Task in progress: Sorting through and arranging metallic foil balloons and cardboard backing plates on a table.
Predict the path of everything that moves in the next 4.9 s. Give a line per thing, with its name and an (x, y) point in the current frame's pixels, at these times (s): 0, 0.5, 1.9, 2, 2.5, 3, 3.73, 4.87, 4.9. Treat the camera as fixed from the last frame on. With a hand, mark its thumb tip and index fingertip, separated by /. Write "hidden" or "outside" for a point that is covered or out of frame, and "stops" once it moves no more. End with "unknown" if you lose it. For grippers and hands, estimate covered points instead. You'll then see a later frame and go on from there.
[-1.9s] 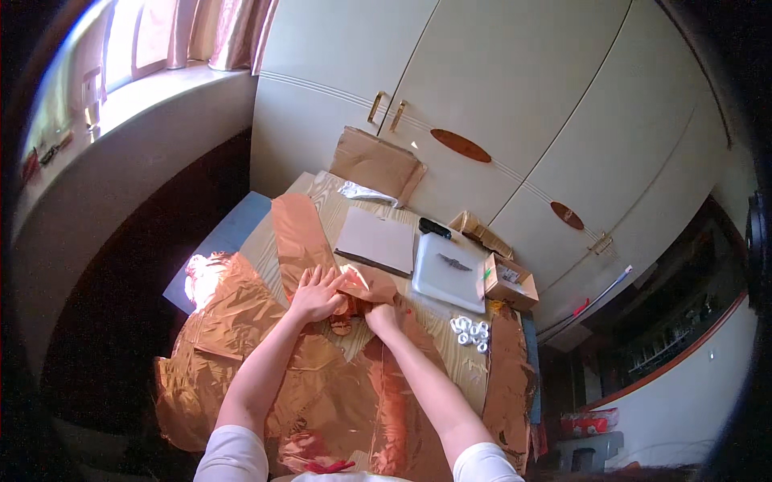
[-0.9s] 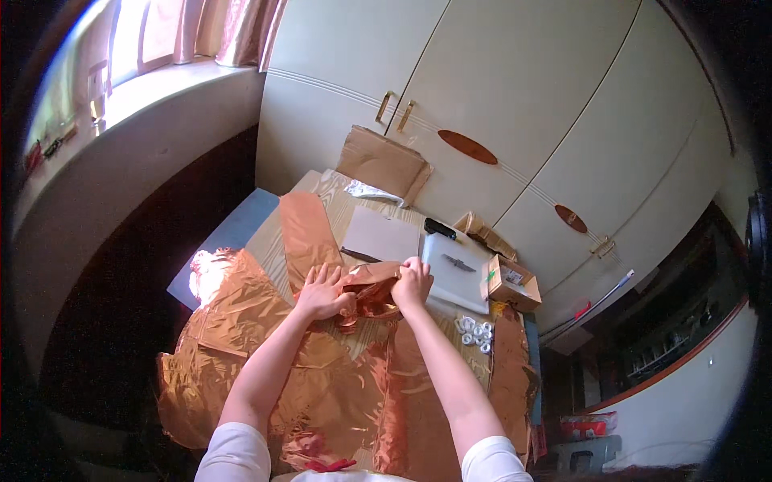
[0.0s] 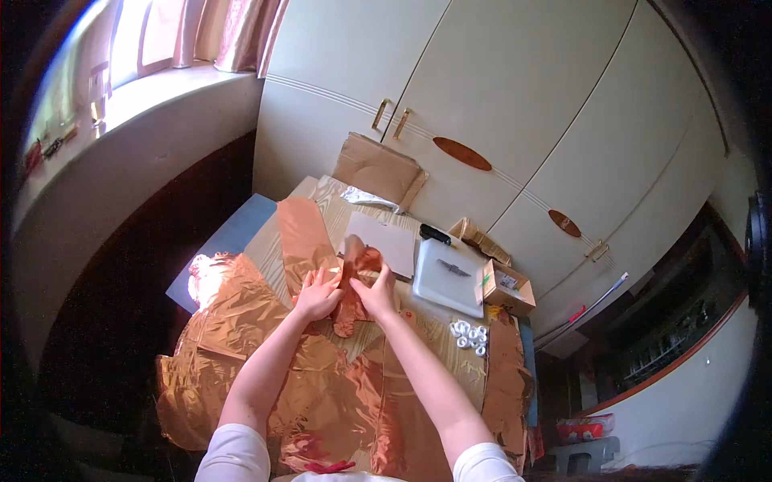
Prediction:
small copper foil balloon: (356, 277) (358, 275) (316, 88) (344, 90) (396, 410) (404, 427) (420, 437) (400, 438) (400, 438)
left hand: (340, 293)/(342, 278) (344, 293)/(345, 286) (286, 58)/(280, 47) (311, 84)/(307, 72) (398, 463)/(409, 451) outside/(412, 469) outside/(435, 476) (361, 435)/(364, 430) (360, 435)/(365, 430)
right hand: (353, 279)/(379, 260) (350, 307)/(357, 288) (327, 309)/(336, 286) (327, 304)/(339, 280) (424, 387)/(384, 394) (425, 416)/(400, 420) (481, 430)/(478, 414) (424, 446)/(430, 422) (424, 446)/(431, 423)

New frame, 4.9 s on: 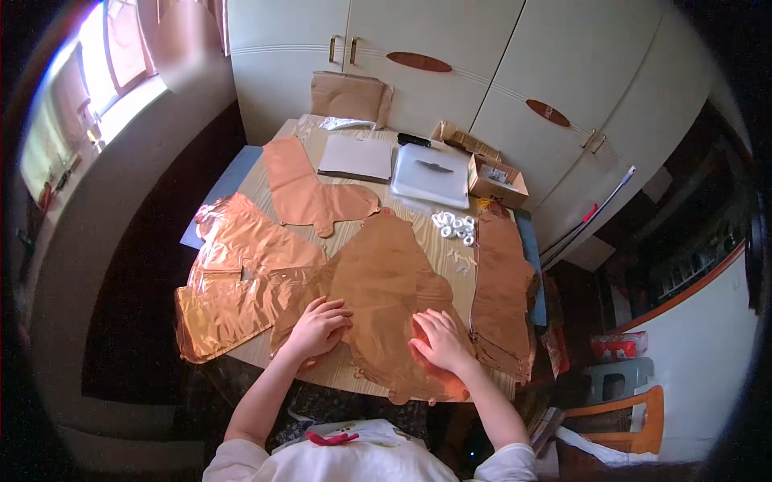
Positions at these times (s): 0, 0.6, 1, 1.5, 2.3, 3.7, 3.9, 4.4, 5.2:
left hand: (345, 329)/(349, 323) (346, 334)/(353, 328) (347, 327)/(350, 313) (346, 329)/(347, 307) (353, 337)/(353, 301) (329, 335)/(336, 324) (330, 334)/(336, 324) (366, 317)/(372, 285) (374, 315)/(379, 282)
right hand: (413, 341)/(417, 315) (421, 339)/(421, 320) (410, 343)/(411, 318) (395, 347)/(399, 321) (428, 344)/(431, 321) (405, 357)/(408, 339) (402, 358)/(405, 340) (412, 312)/(414, 293) (412, 305)/(418, 289)

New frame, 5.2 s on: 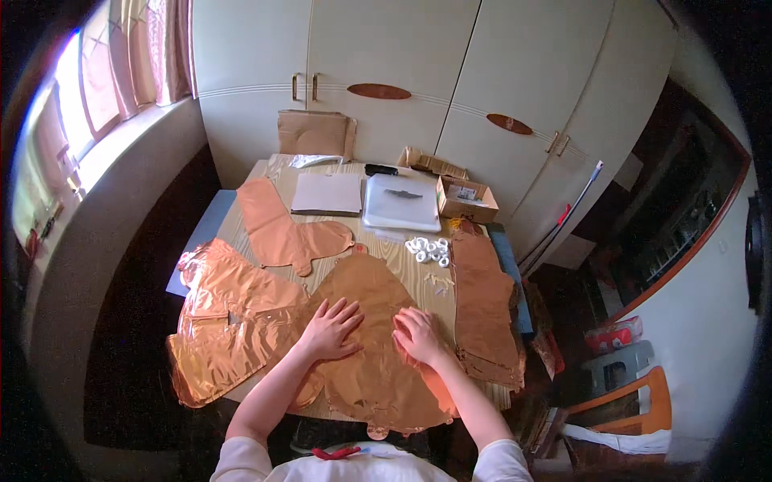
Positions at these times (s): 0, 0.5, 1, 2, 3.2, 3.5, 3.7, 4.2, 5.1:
small copper foil balloon: (374, 360) (374, 363) (377, 362) (374, 362) (378, 364) (378, 365) (378, 366) (375, 370) (375, 376)
right hand: (395, 331)/(400, 315) (397, 313)/(407, 306) (415, 336)/(410, 334) (386, 344)/(385, 311) (389, 348)/(385, 296) (395, 340)/(384, 295) (388, 348)/(387, 292) (389, 359)/(386, 330) (384, 350)/(385, 332)

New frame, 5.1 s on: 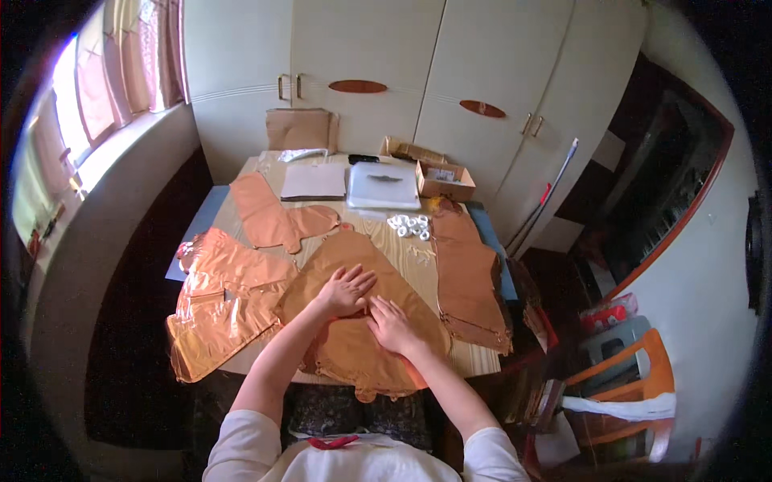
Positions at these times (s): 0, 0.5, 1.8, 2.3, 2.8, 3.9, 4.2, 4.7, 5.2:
small copper foil balloon: (361, 337) (361, 337) (361, 337) (358, 336) (349, 332) (341, 336) stops
left hand: (364, 300)/(373, 278) (296, 274)/(300, 261) (354, 331)/(368, 306) (354, 335)/(366, 305) (349, 333)/(369, 305) (351, 350)/(368, 304) (351, 351)/(369, 304) unknown
right hand: (370, 321)/(371, 303) (372, 322)/(370, 304) (435, 376)/(451, 368) (417, 385)/(415, 392) (357, 379)/(361, 372) (353, 388)/(352, 374) (376, 361)/(381, 339) stops

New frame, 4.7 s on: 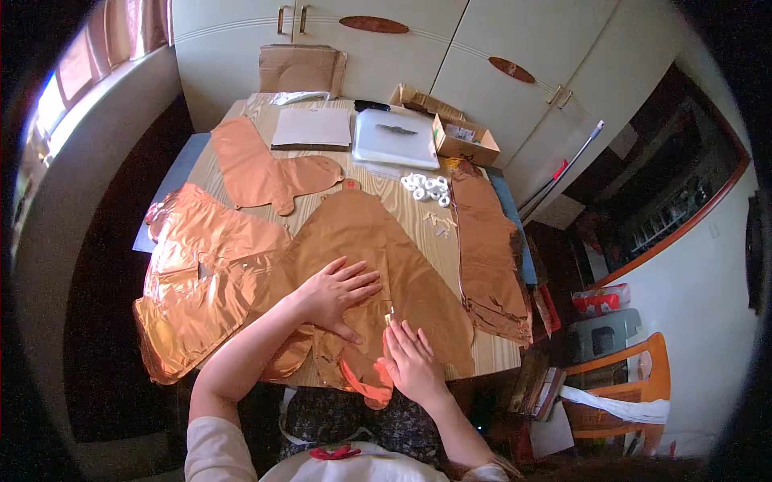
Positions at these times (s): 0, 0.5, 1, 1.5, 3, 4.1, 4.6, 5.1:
right hand: (381, 360)/(390, 329) (387, 358)/(394, 327) (388, 358)/(391, 329) (388, 370)/(393, 317) (397, 390)/(393, 382) (386, 362)/(392, 319) (386, 372)/(391, 322) (393, 407)/(386, 353)

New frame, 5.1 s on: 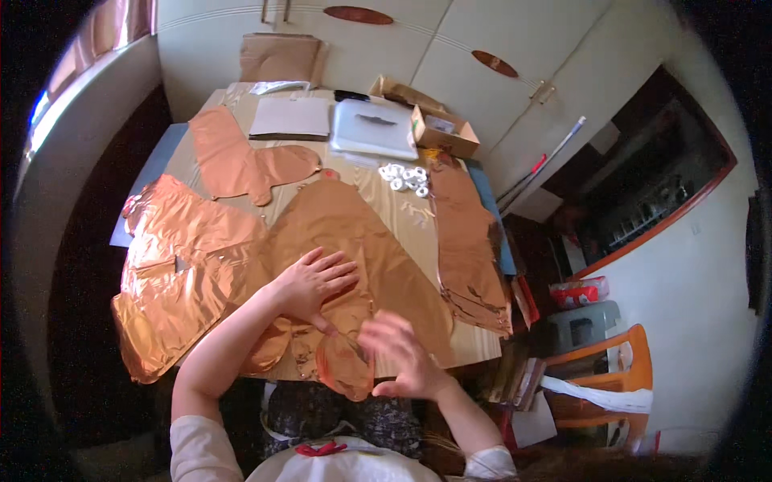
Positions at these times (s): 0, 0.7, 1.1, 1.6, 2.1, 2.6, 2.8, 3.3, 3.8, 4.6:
small copper foil balloon: (332, 323) (332, 323) (332, 323) (332, 329) (338, 334) (343, 340) (346, 343) (362, 360) stops
large A-shaped copper foil balloon: (335, 249) (335, 249) (335, 249) (332, 254) (332, 255) (333, 256) (335, 258) (341, 260) (329, 259) (321, 260)
left hand: (332, 334)/(354, 273) (330, 334)/(353, 273) (332, 331)/(356, 273) (331, 335)/(355, 278) (331, 331)/(354, 275) (326, 337)/(346, 279) (328, 338)/(348, 281) (339, 322)/(344, 278) (341, 288)/(340, 251) (320, 297)/(323, 262)
right hand: (374, 399)/(364, 344) outside (391, 317)/(397, 290) (393, 329)/(401, 298) (394, 330)/(401, 301) (411, 329)/(427, 306) (435, 333)/(457, 330) (418, 335)/(424, 333) (330, 349)/(335, 344) (387, 333)/(371, 321)

